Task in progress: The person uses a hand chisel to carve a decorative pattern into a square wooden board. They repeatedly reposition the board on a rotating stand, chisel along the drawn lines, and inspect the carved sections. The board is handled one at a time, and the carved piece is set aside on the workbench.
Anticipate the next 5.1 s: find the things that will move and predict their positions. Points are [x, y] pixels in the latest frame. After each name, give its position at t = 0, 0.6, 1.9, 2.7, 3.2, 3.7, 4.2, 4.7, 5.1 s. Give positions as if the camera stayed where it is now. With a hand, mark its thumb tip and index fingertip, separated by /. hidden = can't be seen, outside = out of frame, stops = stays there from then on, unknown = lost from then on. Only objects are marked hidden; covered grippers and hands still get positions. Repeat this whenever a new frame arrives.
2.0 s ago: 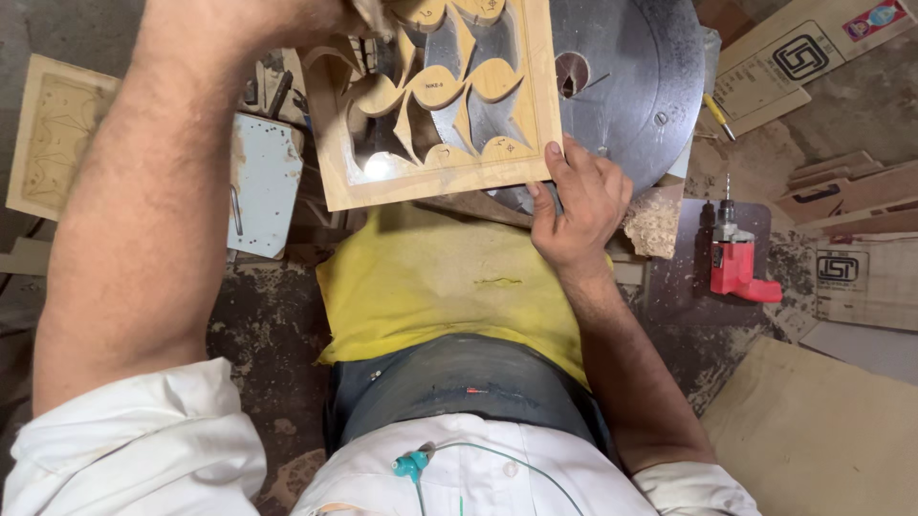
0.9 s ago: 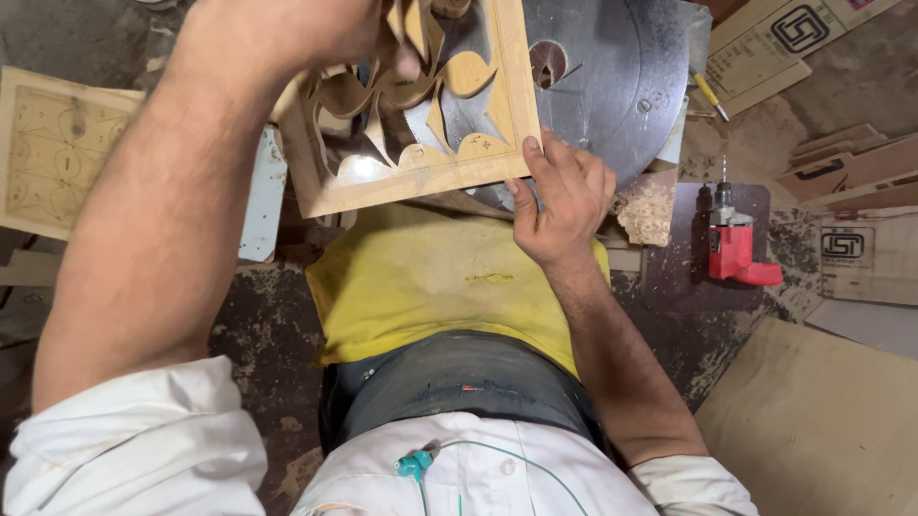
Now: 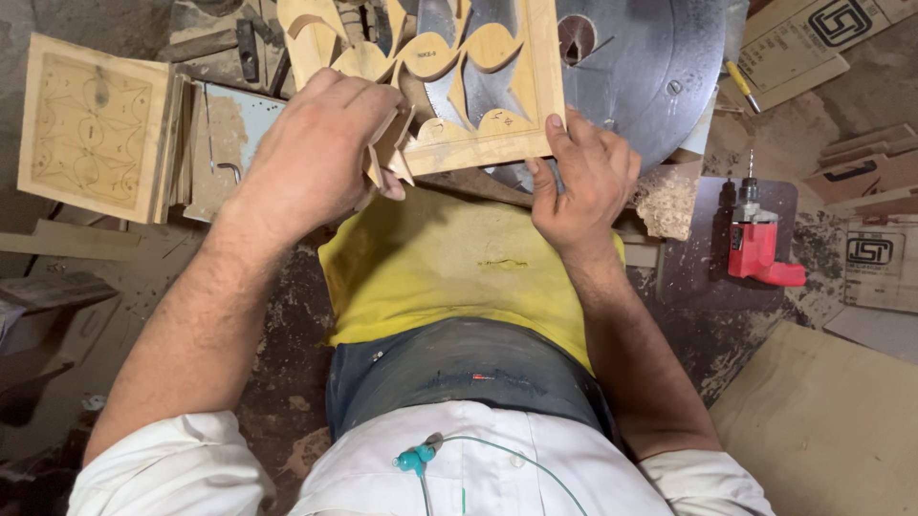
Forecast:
carved wooden fretwork board: [425, 57] [415, 61] [411, 58] [415, 59] [417, 49] [412, 42] [413, 35] stops
star-shaped wooden cutout: [387, 149] [365, 140] [365, 140] [365, 140] [365, 140] [365, 140] [326, 121] [336, 109] [338, 98]
star-shaped wooden cutout: [393, 132] [521, 128] [505, 106] stops
left hand: [403, 186]/[395, 98] [505, 172]/[546, 46] outside unknown
right hand: [527, 154]/[553, 116] [522, 155]/[545, 116] [512, 154]/[542, 127] [514, 153]/[546, 128] [519, 146]/[552, 122] [513, 144]/[546, 122] stops

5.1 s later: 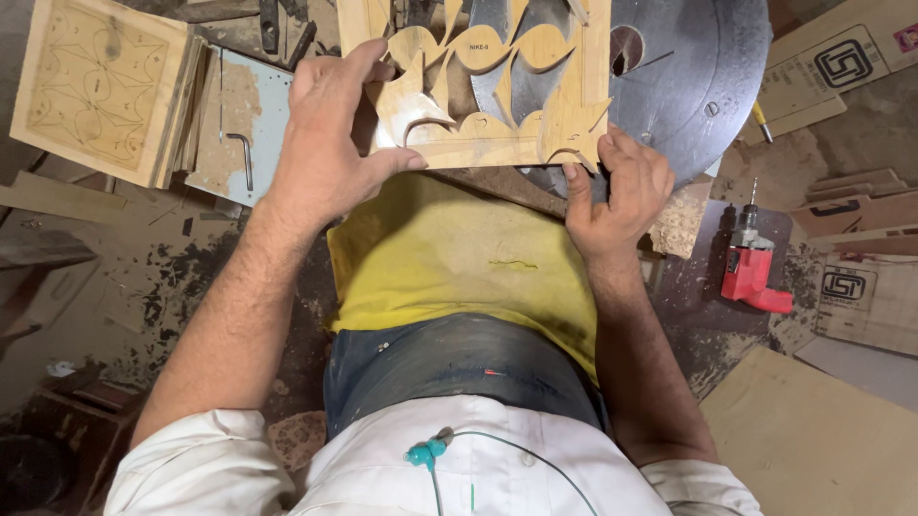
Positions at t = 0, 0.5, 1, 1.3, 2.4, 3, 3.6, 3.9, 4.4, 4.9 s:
carved wooden fretwork board: [478, 49] [481, 46] [479, 49] [477, 52] [488, 87] [508, 83] [635, 102] [755, 121] [740, 131] [732, 122]
red electric drill: [750, 272] [750, 272] [750, 272] [750, 272] [750, 272] [750, 272] [750, 272] [750, 272] [897, 200] outside
star-shaped wooden cutout: [406, 109] [410, 111] [412, 115] [405, 120] [423, 159] [430, 178] [533, 170] [648, 156] [656, 144] [650, 134]
star-shaped wooden cutout: [575, 129] [575, 129] [575, 129] [577, 130] [596, 143] [644, 150] [773, 200] [874, 229] [839, 236] [819, 225]
pointed wooden cutout: hidden hidden hidden hidden [378, 14] [369, 8] outside outside outside outside
star-shaped wooden cutout: hidden hidden hidden hidden hidden outside [764, 32] [897, 93] [837, 136] [817, 126]
left hand: [421, 167]/[382, 45] [423, 171]/[382, 54] [394, 172]/[323, 66] [379, 153]/[372, 112] [400, 195]/[386, 154] [429, 211]/[414, 166] [541, 194]/[529, 147] [658, 167]/[649, 123] [680, 149]/[674, 114] [673, 139]/[671, 106]
right hand: [566, 162]/[602, 143] [566, 161]/[601, 142] [569, 162]/[605, 141] [571, 169]/[602, 142] [579, 175]/[600, 158] [718, 214]/[686, 191] [779, 208]/[765, 202] [774, 230]/[764, 231] [782, 239]/[772, 241] [803, 293]/[810, 298]

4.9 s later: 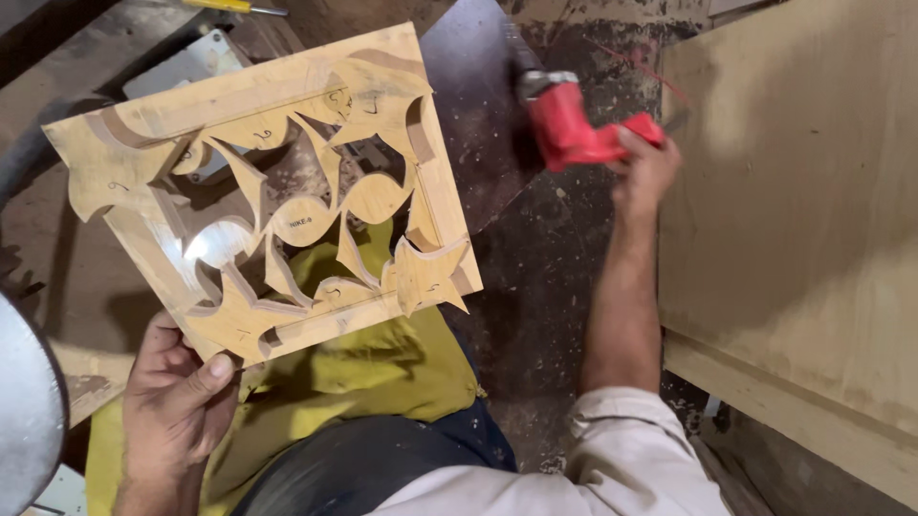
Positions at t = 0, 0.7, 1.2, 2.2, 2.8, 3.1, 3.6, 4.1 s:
carved wooden fretwork board: [294, 215] [314, 223] [299, 258] [266, 319] [367, 232] [447, 185] [450, 92] [407, 92]
red electric drill: [574, 129] [543, 253] [559, 196] [589, 85] [556, 3] [556, 3] [556, 3] hidden
star-shaped wooden cutout: [241, 318] [250, 326] [237, 359] hidden [298, 319] [368, 249] [474, 157] [455, 132]
star-shaped wooden cutout: [429, 275] [439, 287] [437, 329] [405, 378] [462, 294] [501, 270] [542, 100] [512, 76]
pointed wooden cutout: [115, 175] [134, 176] [117, 206] [71, 285] [235, 184] [368, 103] [406, 77] [392, 53]
star-shaped wooden cutout: [379, 103] [398, 118] [389, 170] [318, 249] [460, 161] [544, 151] [462, 1] outside
left hand: [222, 360]/[203, 313] [237, 357]/[225, 297] [230, 381]/[216, 310] [260, 383]/[241, 340] [281, 333]/[273, 284] [341, 264]/[340, 215] [288, 271]/[284, 249] [137, 427]/[123, 422]
right hand: [624, 133]/[637, 126] [557, 242]/[567, 258] [543, 234]/[540, 237] [534, 150]/[528, 148] [586, 223]/[582, 221] [561, 211]/[532, 193] [527, 136]/[517, 140] [516, 107]/[510, 115]

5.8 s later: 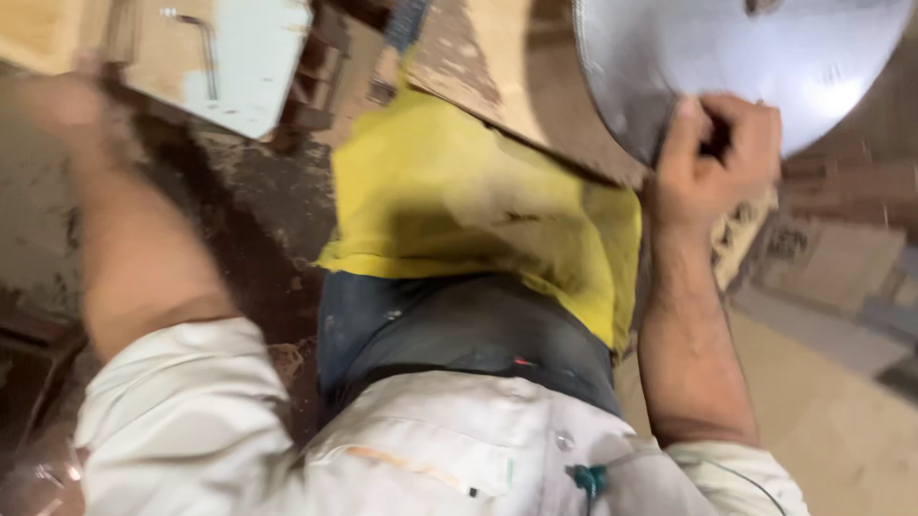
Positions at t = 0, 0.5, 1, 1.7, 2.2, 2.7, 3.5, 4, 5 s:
square wooden board with drawn pattern: [32, 29] hidden hidden [608, 117] [601, 113] [627, 97] [649, 52] outside [666, 9]
right hand: [690, 106]/[698, 111] [775, 80]/[758, 88] [792, 106]/[795, 95] [699, 173]/[708, 112] [702, 141]/[738, 91] [557, 156]/[597, 51] [891, 16]/outside outside [817, 20]/outside

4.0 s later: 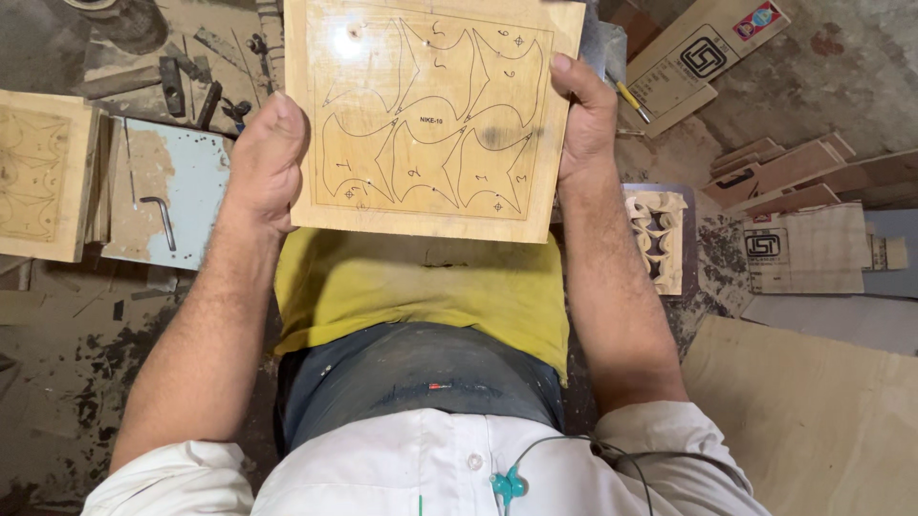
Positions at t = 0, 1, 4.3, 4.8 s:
square wooden board with drawn pattern: [430, 115] [437, 124] [441, 133] [530, 146]
left hand: [280, 98]/[325, 104] [291, 99]/[333, 96] [489, 66]/[498, 12] [493, 101]/[466, 91]
right hand: [560, 65]/[524, 41] [551, 108]/[510, 79] [533, 73]/[572, 51] unknown

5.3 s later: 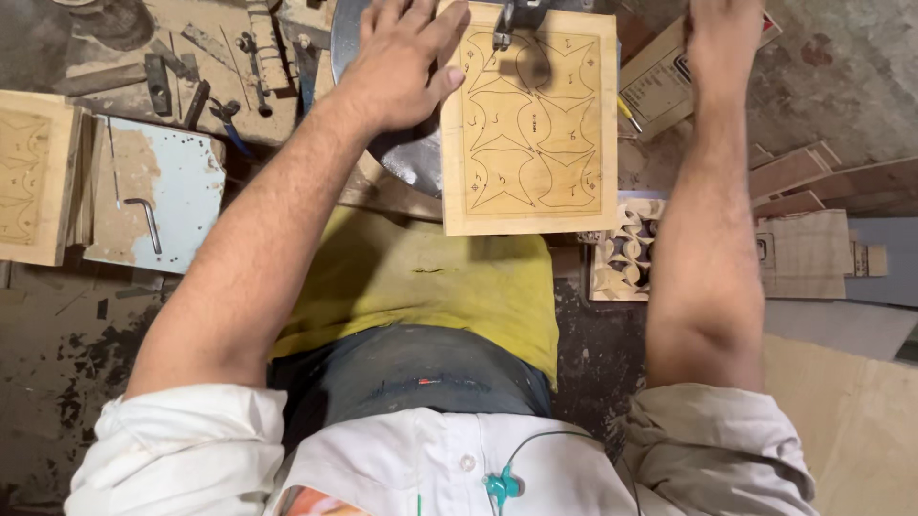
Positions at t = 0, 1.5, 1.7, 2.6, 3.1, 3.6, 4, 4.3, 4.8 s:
square wooden board with drawn pattern: [531, 120] [547, 91] [550, 91] [556, 90] [553, 87] [551, 84] [547, 81] stops
left hand: [460, 78]/[462, 8] [476, 98]/[450, 27] [478, 98]/[451, 29] unknown
right hand: [697, 21]/[701, 45] [583, 124]/[625, 92] [584, 122]/[624, 90] [593, 116]/[623, 89] [594, 112]/[622, 86] [590, 103]/[619, 77] [589, 97]/[618, 70] [588, 92]/[619, 65] [593, 91]/[622, 65]

